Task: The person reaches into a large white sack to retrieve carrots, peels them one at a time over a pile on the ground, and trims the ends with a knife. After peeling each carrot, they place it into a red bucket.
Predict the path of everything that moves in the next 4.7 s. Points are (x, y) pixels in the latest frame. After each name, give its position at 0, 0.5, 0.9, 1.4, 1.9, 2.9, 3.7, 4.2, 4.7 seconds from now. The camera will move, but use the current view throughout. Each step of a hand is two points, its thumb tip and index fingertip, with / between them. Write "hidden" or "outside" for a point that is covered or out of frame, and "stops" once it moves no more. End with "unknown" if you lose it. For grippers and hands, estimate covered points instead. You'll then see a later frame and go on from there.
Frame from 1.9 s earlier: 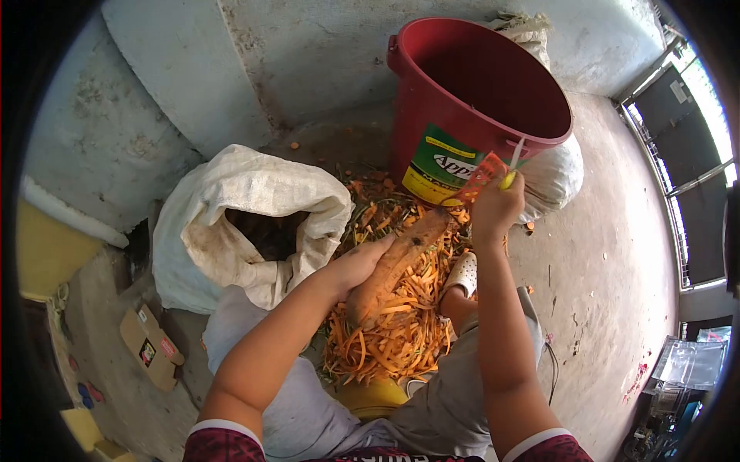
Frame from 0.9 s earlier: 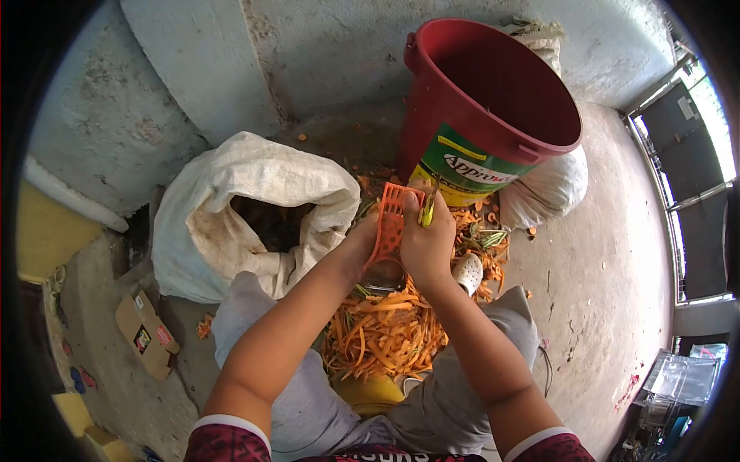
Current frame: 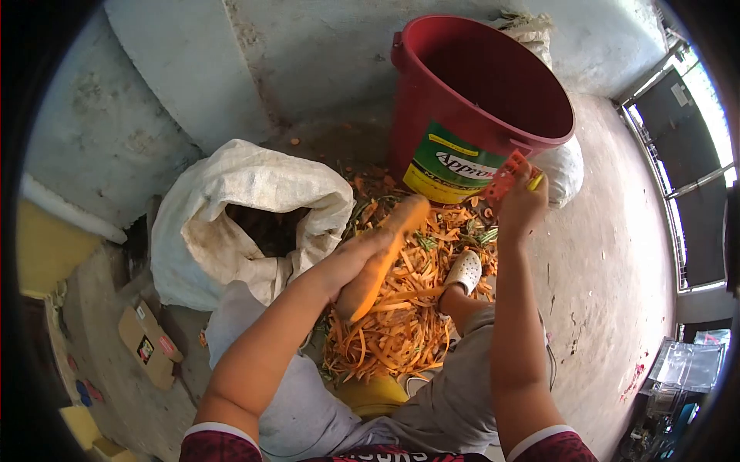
large thick carrot: (382, 259) (387, 246) (385, 238) (387, 261) (377, 245) (390, 271) (387, 240) (387, 257) (398, 286)
orange plastic peeler: (499, 186) (431, 193) (413, 209) (437, 189) (455, 180) (458, 190) (428, 200) (393, 227) (514, 183)
yellow-handled knife: (536, 180) (479, 183) (464, 185) (473, 171) (505, 171) (509, 171) (474, 181) (429, 202) (547, 178)
left hand: (385, 228)/(398, 240) (385, 208)/(407, 224) (378, 207)/(403, 217) (386, 220)/(408, 240) (363, 214)/(389, 236) (397, 244)/(398, 277) (382, 207)/(405, 218) (391, 204)/(413, 208) (392, 264)/(407, 270)
right hand: (524, 165)/(524, 171) (450, 166)/(450, 169) (430, 175)/(434, 176) (459, 163)/(460, 166) (481, 158)/(477, 163) (488, 159)/(480, 161) (447, 170)/(445, 172) (411, 201)/(419, 187) (534, 166)/(534, 172)

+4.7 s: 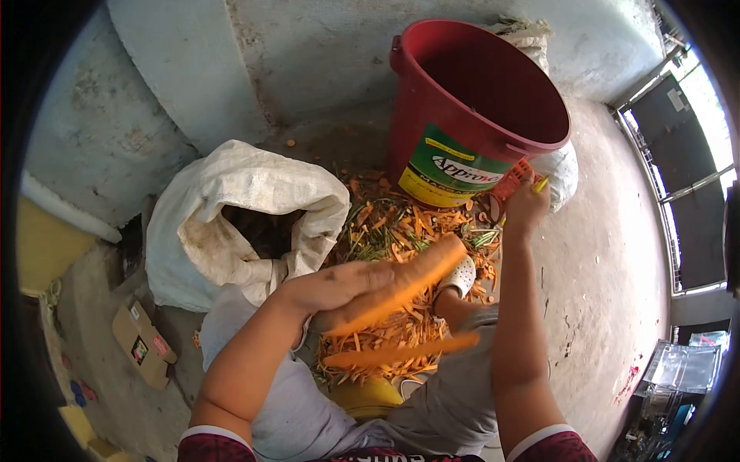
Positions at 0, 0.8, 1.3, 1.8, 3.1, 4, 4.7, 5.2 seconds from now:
large thick carrot: (395, 289) (383, 259) (392, 282) (377, 241) (387, 219) (390, 243) (383, 219) (386, 228)
orange plastic peeler: (510, 187) (387, 229) (502, 189) (384, 221) (383, 231) (442, 240) (417, 258) (413, 264)
yellow-handled knife: (542, 182) (422, 203) (534, 184) (430, 200) (422, 207) (468, 202) (415, 222) (416, 231)
left hand: (390, 267)/(404, 273) (387, 210)/(405, 219) (392, 262)/(401, 279) (378, 208)/(396, 217) (376, 212)/(398, 219) (402, 271)/(397, 236) (388, 238)/(378, 219) (392, 246)/(386, 227)
right hand: (530, 171)/(529, 177) (404, 206)/(414, 190) (521, 175)/(518, 179) (405, 186)/(412, 182) (401, 199)/(410, 188) (445, 194)/(445, 189) (419, 234)/(421, 219) (413, 237)/(415, 219)

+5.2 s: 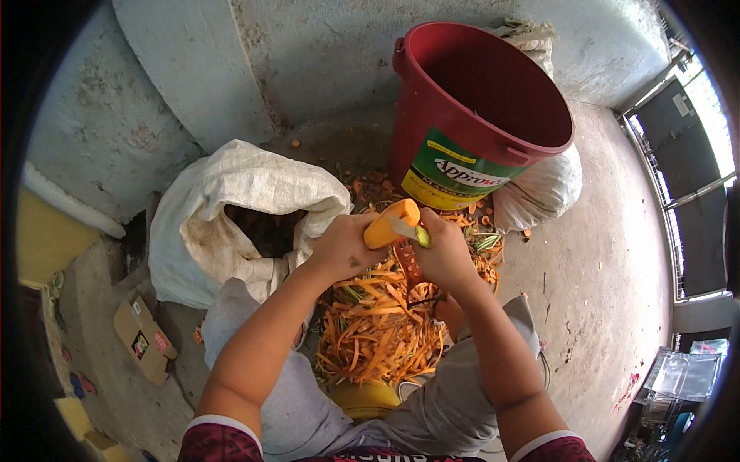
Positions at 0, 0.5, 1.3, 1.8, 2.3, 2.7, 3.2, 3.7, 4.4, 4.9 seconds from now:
large thick carrot: (384, 230) (387, 241) (330, 204) (359, 210) (370, 207) (383, 215) (425, 298) (414, 194) hidden hidden
orange plastic peeler: (410, 266) (410, 270) (378, 265) (417, 224) (409, 243) (420, 253) (406, 252) (391, 319) (390, 316) (381, 304)
yellow-handled knife: (414, 233) (403, 227) (388, 218) (447, 178) (424, 206) (430, 216) (413, 234) (366, 291) (358, 292) (354, 276)
left hand: (390, 247)/(385, 229) (392, 259)/(391, 236) (339, 196)/(340, 176) (350, 252)/(354, 210) (364, 236)/(361, 220) (378, 243)/(373, 225) (408, 303)/(412, 279) (393, 189)/(414, 179) (276, 269)/(277, 260) (210, 239)/(215, 227)
right hand: (410, 239)/(413, 222) (410, 243)/(414, 236) (366, 239)/(358, 236) (414, 187)/(408, 175) (413, 215)/(409, 201) (423, 224)/(422, 213) (408, 250)/(406, 243) (375, 291)/(379, 286) (373, 294)/(376, 283) (370, 279)/(373, 272)

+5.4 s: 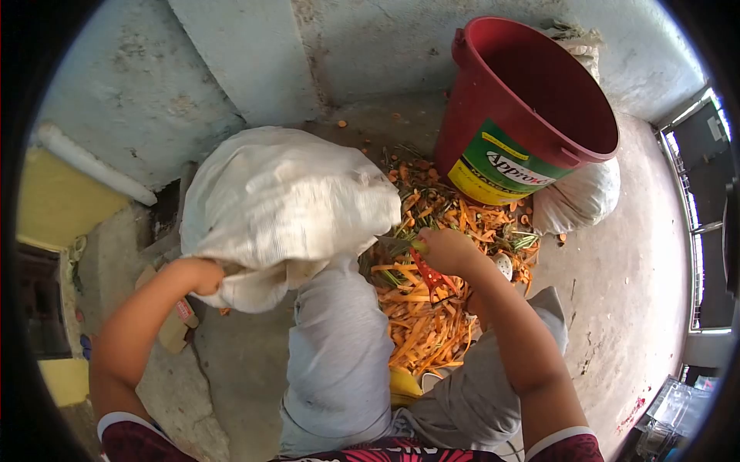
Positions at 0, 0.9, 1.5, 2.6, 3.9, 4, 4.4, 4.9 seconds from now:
tapered carrot: hidden hidden hidden (255, 216) (359, 148) (374, 156) (380, 154) (417, 171)
orange plastic peeler: (431, 276) (419, 273) (409, 249) (414, 248) (405, 253) (405, 246) (393, 274) (483, 192)
yellow-handled knife: (414, 244) (396, 244) (398, 239) (400, 223) (436, 223) (437, 214) (416, 247) (527, 176)
large open white sack: (283, 215) (290, 193) (289, 203) stops
left hand: (219, 293)/(213, 287) (295, 214)/(297, 209) (259, 173)/(254, 161) (267, 233)/(268, 201) (337, 119)/(341, 132) (358, 127)/(360, 140) (346, 125)/(353, 140) (414, 141)/(428, 152)
right hand: (422, 249)/(425, 243) (414, 250)/(415, 240) (409, 243)/(408, 225) (414, 231)/(414, 214) (420, 233)/(421, 230) (420, 226)/(421, 220) (406, 254)/(401, 257) (499, 170)/(499, 160)

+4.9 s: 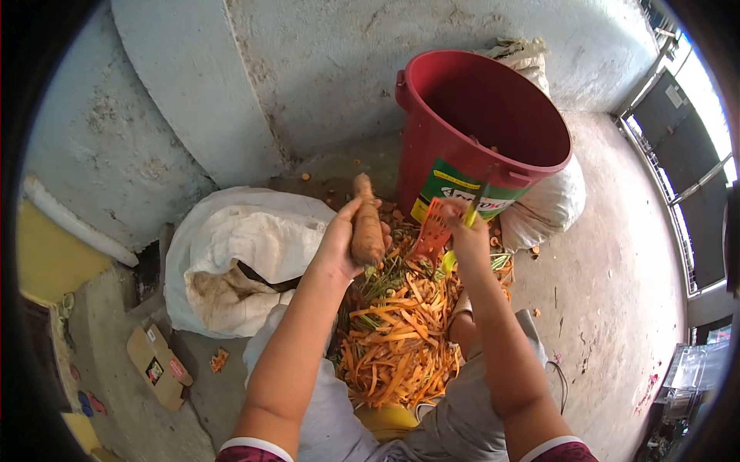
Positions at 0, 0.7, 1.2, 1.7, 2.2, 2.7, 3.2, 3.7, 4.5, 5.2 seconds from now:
tapered carrot: (367, 225) (416, 263) (423, 281) (412, 280) (405, 269) (425, 280) (404, 268) (422, 284) (399, 280) (393, 274)
orange plastic peeler: (432, 233) (423, 242) (453, 220) (507, 208) (411, 245) (496, 202) (410, 249) (506, 200) (414, 243) (400, 251)
yellow-handled knife: (473, 210) (464, 215) (487, 199) (544, 200) (450, 225) (535, 198) (451, 228) (545, 198) (448, 227) (444, 231)
left hand: (361, 198)/(375, 206) (415, 229)/(433, 233) (428, 247)/(441, 264) (410, 255)/(422, 269) (405, 229)/(422, 234) (424, 253)/(441, 275) (400, 231)/(420, 242) (423, 255)/(433, 285) (407, 242)/(422, 253) (394, 234)/(412, 240)
right hand: (445, 210)/(444, 200) (445, 207)/(442, 208) (474, 198)/(475, 202) (527, 194)/(521, 197) (428, 216)/(434, 211) (519, 190)/(519, 194) (432, 218)/(434, 215) (533, 186)/(536, 187) (443, 221)/(449, 210) (413, 226)/(422, 218)

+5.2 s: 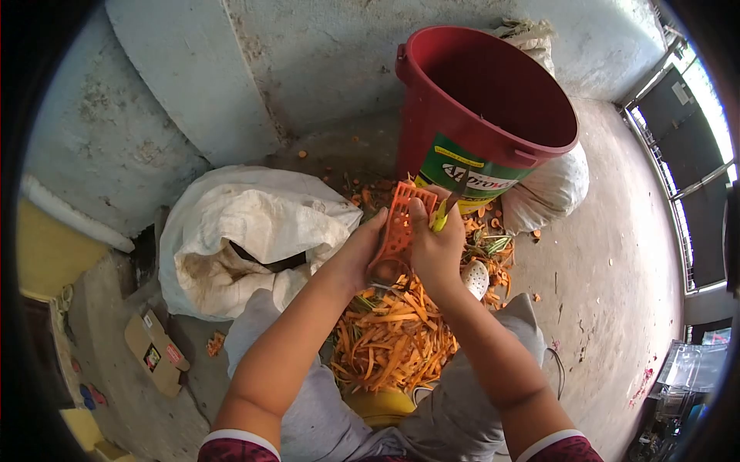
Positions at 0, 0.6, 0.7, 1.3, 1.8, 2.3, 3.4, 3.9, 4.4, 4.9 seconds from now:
tapered carrot: (391, 254) (425, 263) (420, 266) (403, 235) (426, 270) (389, 244) (391, 229) (408, 228) (404, 257) (403, 248)
orange plastic peeler: (399, 229) (507, 178) (529, 188) (407, 230) (500, 180) (407, 221) (398, 225) (415, 230) (470, 191) (412, 231)
yellow-handled knife: (446, 208) (547, 180) (566, 190) (446, 218) (541, 175) (462, 202) (450, 219) (453, 218) (517, 186) (451, 218)
left hand: (392, 211)/(412, 218) (422, 235)/(436, 264) (417, 234)/(432, 265) (402, 211)/(423, 214) (426, 237)/(442, 259) (393, 209)/(413, 218) (387, 209)/(410, 216) (408, 217)/(425, 227) (406, 225)/(421, 248) (405, 220)/(425, 230)
right hand: (413, 203)/(423, 193) (533, 168)/(533, 168) (554, 173)/(548, 173) (426, 201)/(432, 196) (528, 166)/(530, 168) (427, 192)/(426, 187) (424, 199)/(428, 193) (436, 203)/(443, 195) (494, 173)/(493, 171) (440, 202)/(445, 195)

